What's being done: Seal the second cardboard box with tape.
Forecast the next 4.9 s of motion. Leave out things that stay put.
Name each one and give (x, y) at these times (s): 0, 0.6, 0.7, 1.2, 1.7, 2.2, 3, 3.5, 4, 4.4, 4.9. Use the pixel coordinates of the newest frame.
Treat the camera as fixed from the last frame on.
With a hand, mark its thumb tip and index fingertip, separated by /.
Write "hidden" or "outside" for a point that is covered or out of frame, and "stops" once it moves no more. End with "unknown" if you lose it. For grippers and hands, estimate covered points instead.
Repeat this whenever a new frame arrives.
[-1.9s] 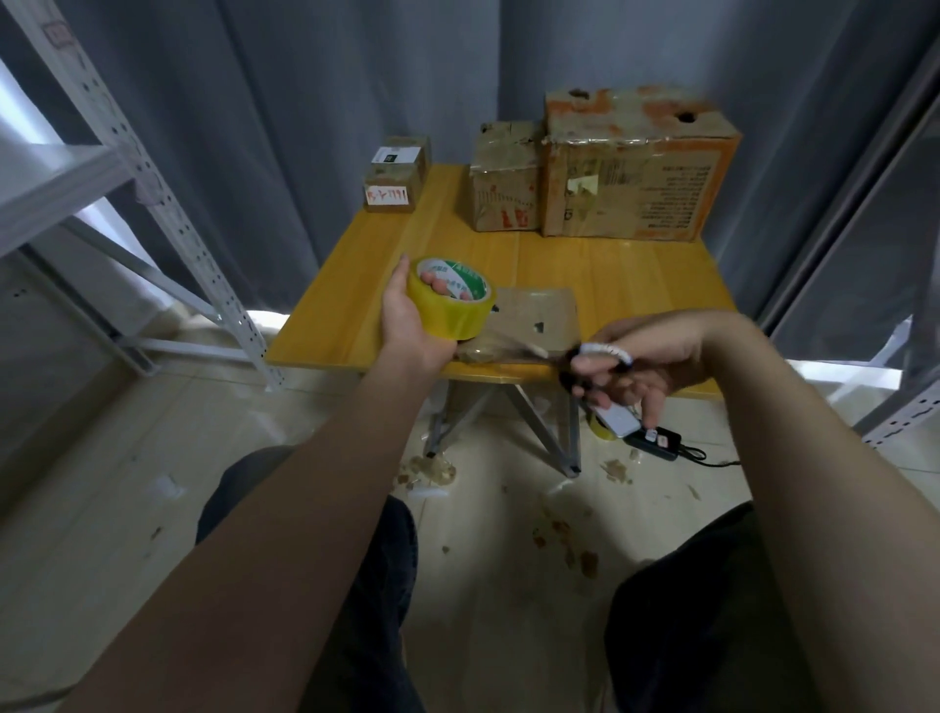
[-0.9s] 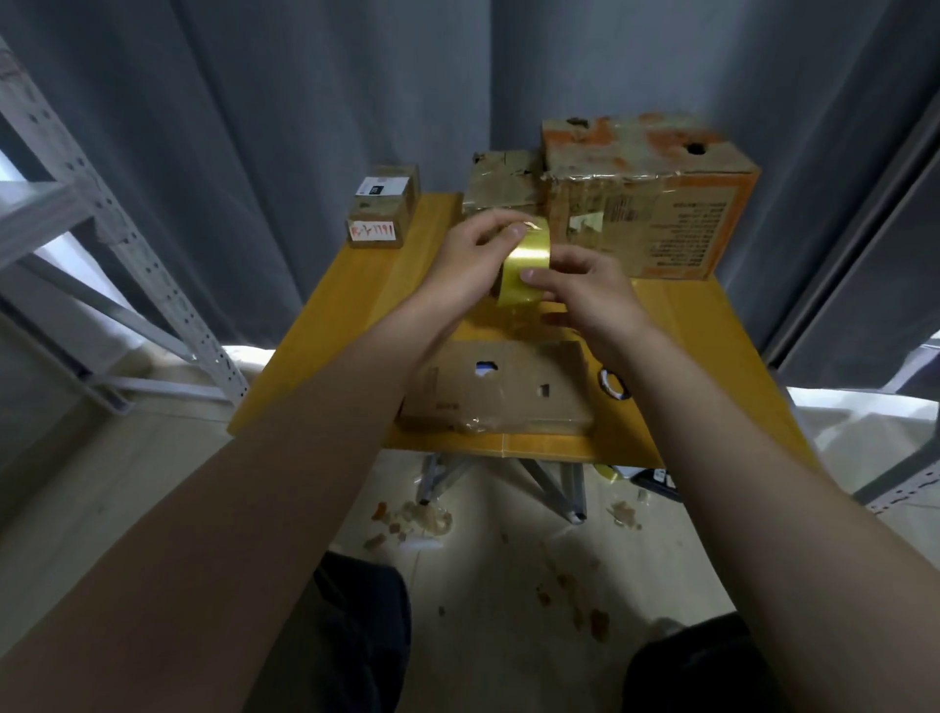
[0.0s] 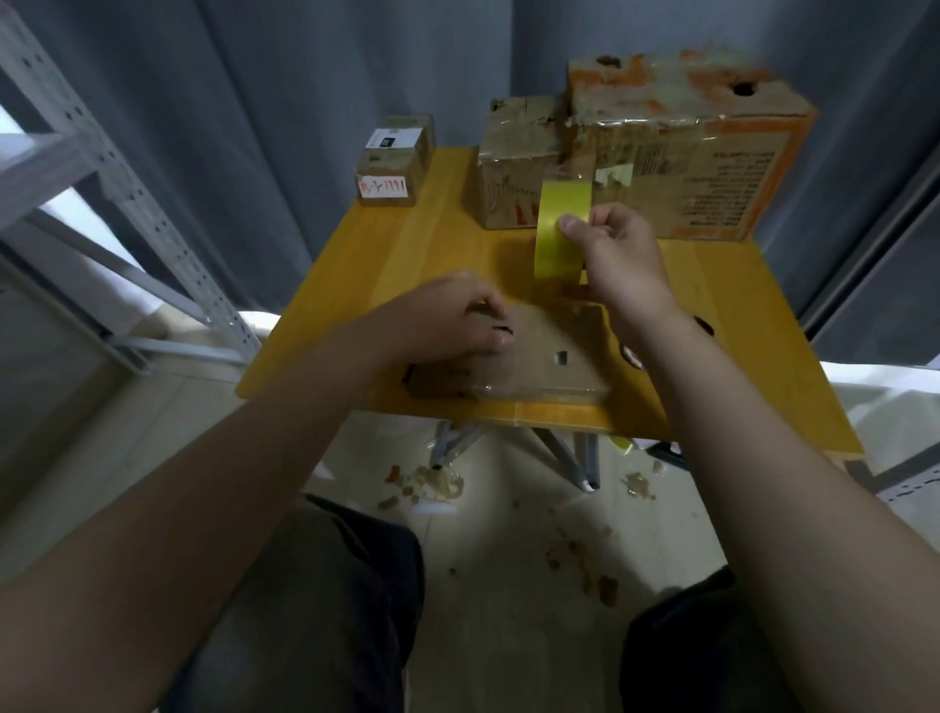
yellow tape roll: (562, 234) (562, 268) (565, 271) (483, 326) (487, 487) (492, 504) (496, 503) (503, 490) (506, 503) (521, 519) (530, 414)
flat cardboard box with shipping label: (510, 356) (507, 363) (509, 367) (510, 363) (510, 363) (510, 363) (510, 363) (510, 363) (510, 363) (523, 368) (533, 309)
left hand: (509, 340)/(506, 322) (499, 408)/(520, 328) (496, 413)/(519, 331) (468, 308)/(475, 331) (476, 424)/(507, 464) (501, 430)/(511, 483) (500, 446)/(512, 467) (520, 459)/(516, 469) (467, 460)/(439, 439) (450, 414)/(467, 367) (466, 332)/(436, 319)
right hand: (564, 214)/(578, 229) (564, 260)/(566, 262) (567, 262)/(568, 264) (502, 257)/(520, 268) (499, 251)/(504, 259) (506, 262)/(509, 263) (492, 298)/(517, 320) (489, 320)/(523, 337) (492, 470)/(511, 494) (500, 465)/(527, 492) (538, 353)/(510, 376)

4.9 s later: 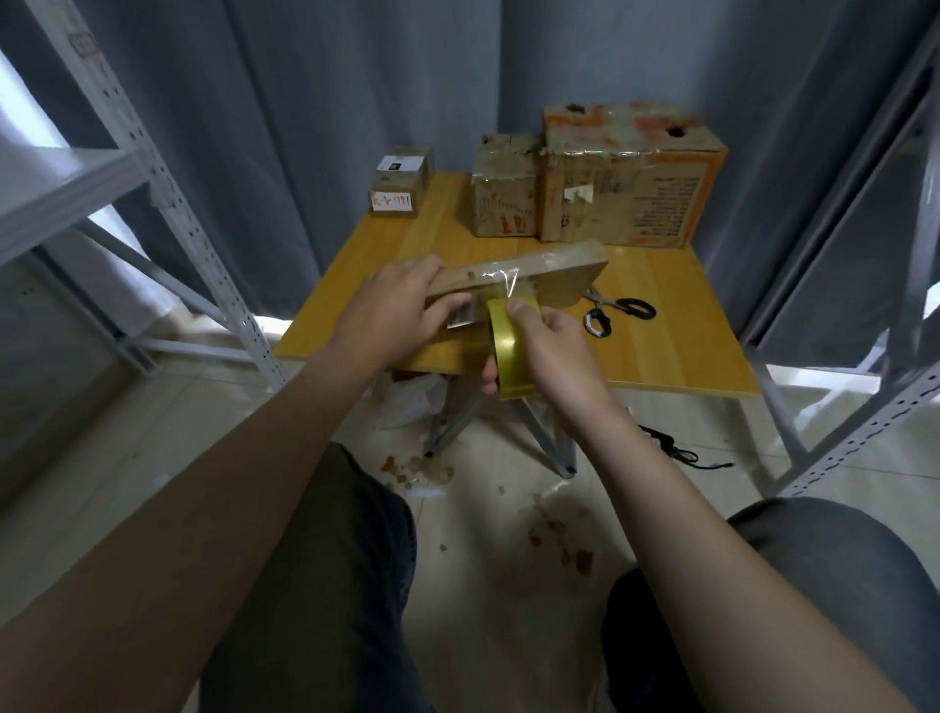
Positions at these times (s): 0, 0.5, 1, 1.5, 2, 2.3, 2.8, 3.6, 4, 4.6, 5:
yellow tape roll: (511, 348) (506, 366) (510, 390) (511, 416) (523, 380) (518, 369) (507, 313) (511, 278) (510, 319) (497, 327) (493, 325)
flat cardboard box with shipping label: (514, 282) (505, 301) (492, 300) (491, 290) (501, 226) (499, 224) (507, 248) (505, 249) (503, 253) (487, 221) (485, 216)
left hand: (465, 293)/(442, 286) (459, 284)/(440, 283) (448, 277)/(435, 286) (441, 258)/(432, 277) (438, 190)/(430, 205) (418, 174)/(431, 209) (434, 278)/(437, 293) (460, 221)/(450, 239) (454, 211)/(448, 228) (416, 167)/(418, 197) (413, 163)/(406, 205)
right hand: (517, 301)/(497, 322) (505, 322)/(489, 350) (505, 358)/(488, 395) (513, 371)/(497, 410) (520, 337)/(512, 382) (515, 332)/(508, 372) (504, 275)/(495, 320) (508, 224)/(489, 261) (511, 266)/(488, 308) (492, 296)/(479, 321) (488, 290)/(477, 323)

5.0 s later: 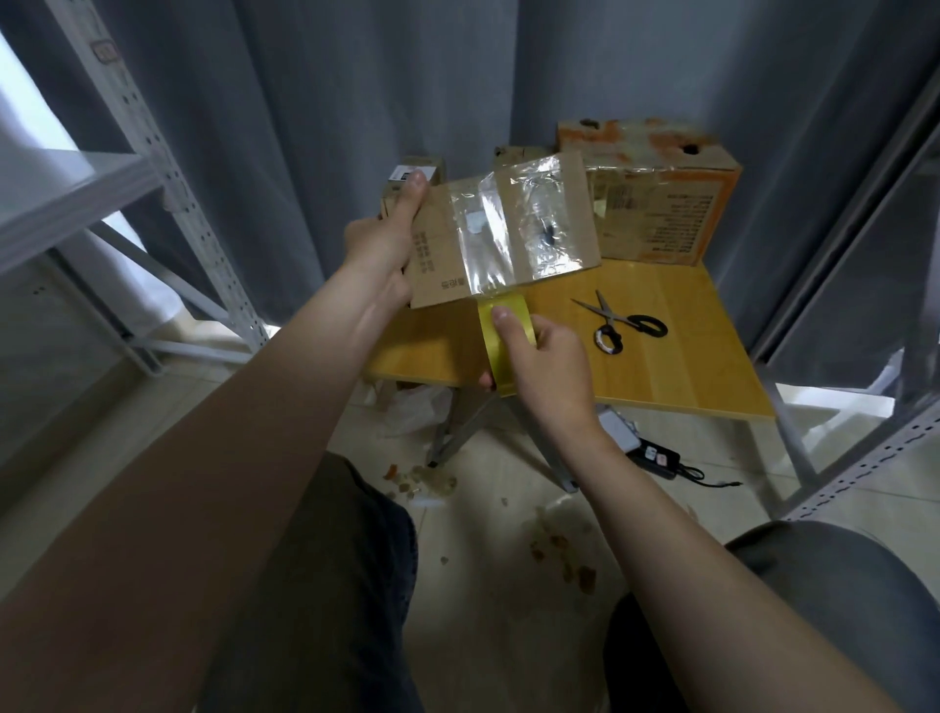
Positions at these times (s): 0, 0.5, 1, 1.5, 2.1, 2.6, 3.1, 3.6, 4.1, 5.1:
yellow tape roll: (505, 341) (506, 387) (484, 469) (480, 463) (491, 465) (488, 464) (488, 467) (484, 469) (478, 469) (477, 467)
black-handled scissors: (615, 320) (615, 320) (615, 320) (615, 320) (615, 320) (619, 324) (583, 322) (585, 409) (559, 411) (528, 408)
flat cardboard box with shipping label: (499, 231) (493, 244) (490, 346) stops
left hand: (430, 178)/(420, 218) (425, 208)/(424, 245) (443, 302)/(429, 319) (457, 385)/(446, 388) (495, 425)/(495, 425) (488, 412)/(485, 415) (489, 409)/(491, 408) (486, 417)/(492, 423) stops
right hand: (501, 306)/(489, 339) (499, 330)/(497, 369) (482, 418)/(474, 447) (484, 419)/(468, 441) (591, 324)/(594, 355) (606, 337)/(646, 328) (563, 311)/(571, 326) (595, 429)/(608, 426) (574, 425)/(601, 430) (533, 415)/(560, 418)

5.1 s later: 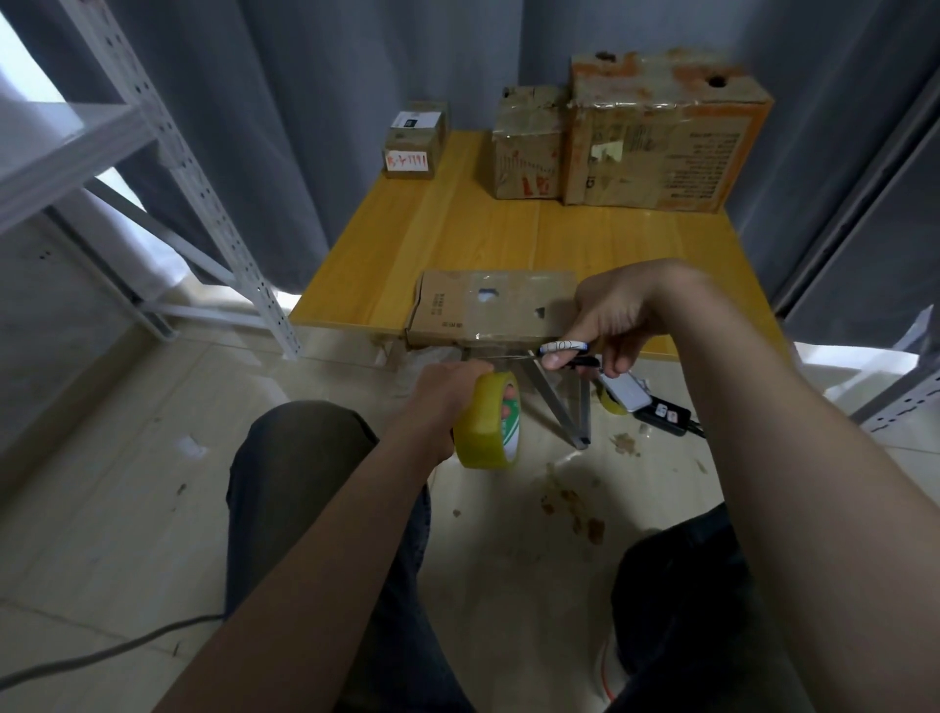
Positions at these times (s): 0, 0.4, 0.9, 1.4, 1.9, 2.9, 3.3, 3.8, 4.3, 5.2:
yellow tape roll: (488, 420) (477, 428) (463, 395) (486, 265) (547, 248) (597, 246) (636, 209) (665, 219) (655, 211) (655, 211)
black-handled scissors: (540, 356) (539, 355) (539, 341) (577, 361) (629, 286) stops
flat cardboard box with shipping label: (495, 309) (495, 309) (495, 309) (495, 309) (495, 309) (495, 309) (495, 309) (500, 304) (486, 319) (540, 174)
left hand: (492, 369)/(503, 383) (483, 371)/(491, 387) (476, 336)/(481, 356) (447, 244)/(463, 246) (532, 200)/(553, 200) (577, 200)/(592, 197) (619, 179)/(633, 168) (542, 285)/(534, 257) (503, 302)/(459, 284) (519, 155)/(517, 180)
right hand: (545, 366)/(573, 370) (547, 364)/(564, 364) (536, 359)/(563, 360) (586, 384)/(596, 389) (624, 297)/(648, 301) (604, 185)/(602, 187) (632, 172)/(644, 160) (638, 228)/(627, 198) (562, 234)/(579, 255) (601, 100)/(549, 163)

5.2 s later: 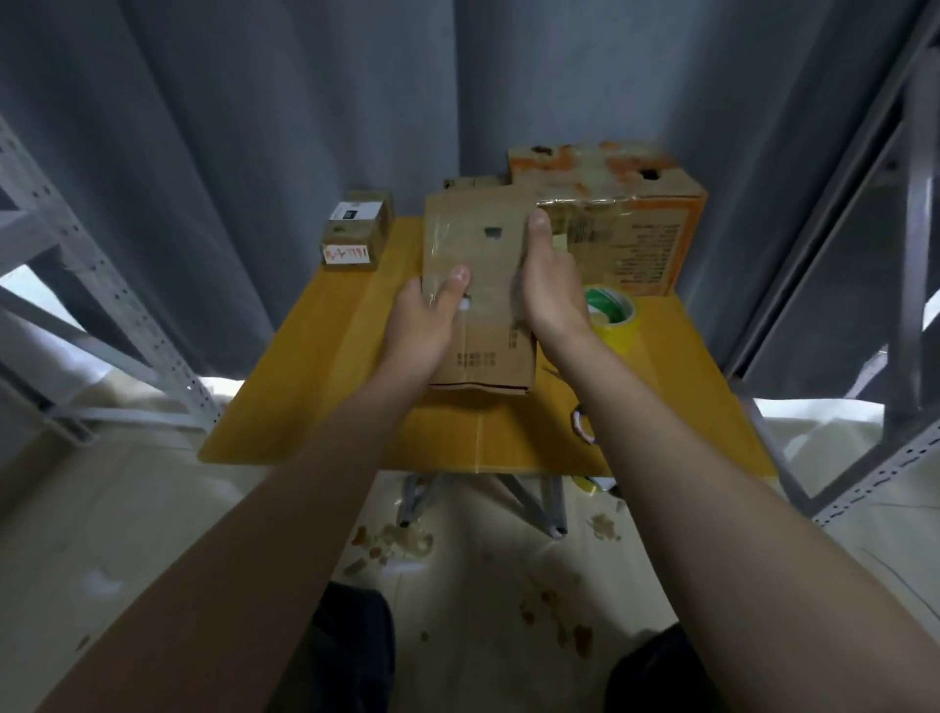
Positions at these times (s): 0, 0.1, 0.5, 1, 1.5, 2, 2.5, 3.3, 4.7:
flat cardboard box with shipping label: (480, 288) (488, 282) (491, 265) (509, 271) (510, 283) (521, 276) (514, 286) (493, 282) (463, 303)
left hand: (457, 264)/(459, 285) (464, 262)/(468, 289) (503, 262)/(457, 255) (517, 261)/(485, 240) (516, 275)/(516, 280) (475, 259)/(523, 281) (536, 258)/(461, 238) (463, 228)/(469, 245) (417, 260)/(441, 266)
right hand: (538, 210)/(491, 271) (547, 217)/(495, 260) (543, 224)/(517, 266) (548, 204)/(511, 223) (561, 220)/(558, 235) (561, 213)/(524, 249) (546, 200)/(499, 240) (510, 235)/(504, 262) (520, 252)/(487, 284)

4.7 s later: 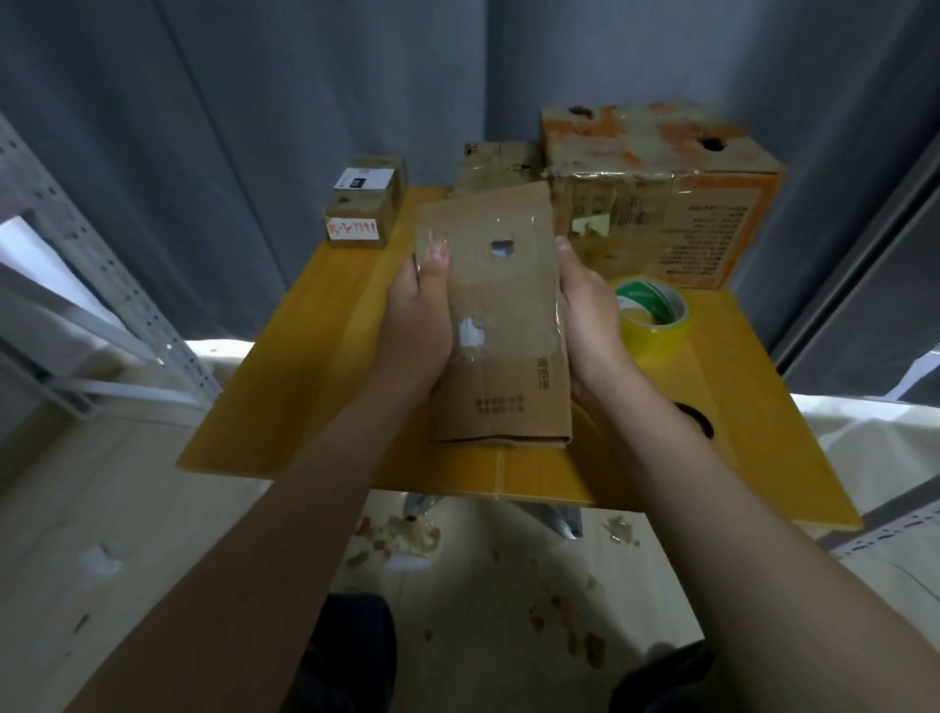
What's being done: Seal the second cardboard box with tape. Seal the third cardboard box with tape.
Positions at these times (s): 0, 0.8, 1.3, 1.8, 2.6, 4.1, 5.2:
flat cardboard box with shipping label: (495, 315) (400, 193) (408, 212) stops
medium cardboard box with red markings: (496, 166) (496, 166) (496, 166) (488, 210) (442, 132) (434, 319) (424, 325)
left hand: (432, 244)/(461, 251) (306, 165)/(329, 187) (373, 196)/(358, 193) (476, 182)/(478, 197) (385, 131)/(414, 182) (362, 282)/(356, 266) (360, 296)/(334, 266)
right hand: (559, 238)/(517, 276) (412, 205)/(400, 223) (413, 235)/(398, 237) (467, 154)/(482, 144) (436, 100)/(472, 71) (410, 343)/(407, 322) (446, 259)/(466, 254)

